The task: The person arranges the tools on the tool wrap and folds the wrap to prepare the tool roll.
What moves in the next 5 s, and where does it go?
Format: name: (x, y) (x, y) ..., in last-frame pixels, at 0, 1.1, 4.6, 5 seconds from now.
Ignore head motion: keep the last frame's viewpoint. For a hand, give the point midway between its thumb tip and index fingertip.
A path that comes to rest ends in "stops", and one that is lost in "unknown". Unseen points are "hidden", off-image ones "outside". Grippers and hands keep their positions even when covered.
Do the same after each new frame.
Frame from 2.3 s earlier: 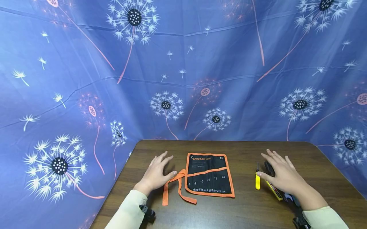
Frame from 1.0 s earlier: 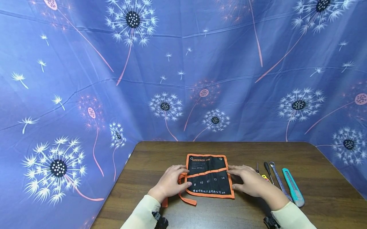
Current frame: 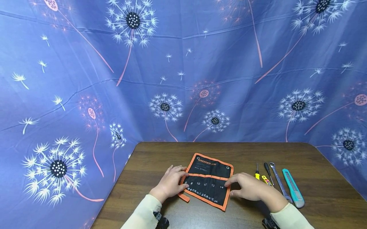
teal utility knife: (293, 188) (293, 188) hidden (273, 171)
left hand: (192, 182) (196, 184) (215, 197) (213, 196)

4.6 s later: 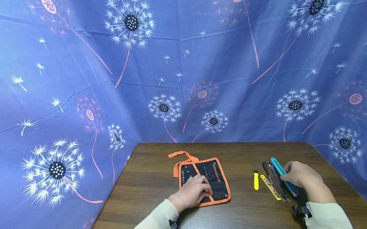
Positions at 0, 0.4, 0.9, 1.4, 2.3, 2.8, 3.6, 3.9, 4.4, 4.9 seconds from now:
teal utility knife: hidden (272, 170) (255, 176) (238, 180) (228, 192) (227, 195) (224, 197) (222, 198) (218, 198) (216, 199)

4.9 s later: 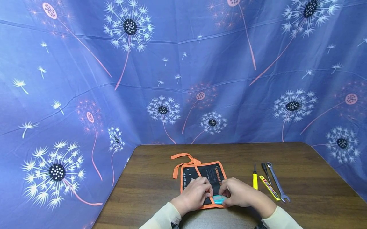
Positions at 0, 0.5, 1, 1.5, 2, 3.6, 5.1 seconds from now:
right hand: (225, 205) (223, 205) (224, 205) (225, 205) (233, 190) (282, 183) unknown

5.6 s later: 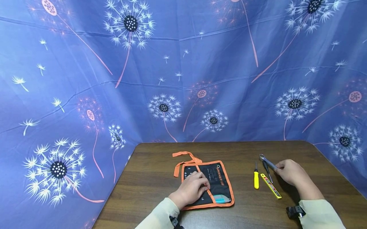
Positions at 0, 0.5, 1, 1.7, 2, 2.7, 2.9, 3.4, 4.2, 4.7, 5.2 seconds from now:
silver combination wrench: (276, 169) (271, 166) (260, 165) (241, 172) (235, 178) (229, 187) (229, 188) (222, 192) (227, 193) (225, 194) (216, 193)
right hand: (282, 171) (276, 169) (265, 168) (247, 176) (241, 181) (234, 190) (233, 191) (226, 194) (239, 195) (249, 197) (238, 196)

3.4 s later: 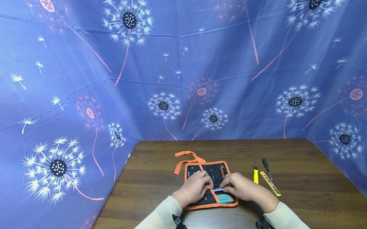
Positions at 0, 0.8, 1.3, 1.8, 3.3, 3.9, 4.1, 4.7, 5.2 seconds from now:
right hand: (226, 192) (239, 193) (249, 195) (238, 194) (240, 186) (265, 173) (272, 175) (281, 177) (284, 179)

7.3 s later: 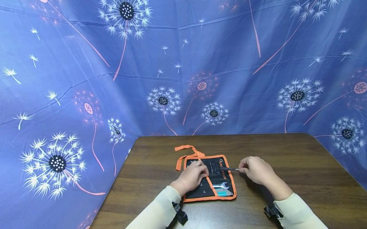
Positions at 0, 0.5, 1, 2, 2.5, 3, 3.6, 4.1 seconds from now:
black-handled screwdriver: (234, 169) (224, 175) (226, 177) (224, 181) (222, 181) (221, 180) (216, 182) (216, 183)
right hand: (245, 173) (240, 177) (238, 179) (232, 183) (232, 184) (237, 183) (231, 186) (225, 187)

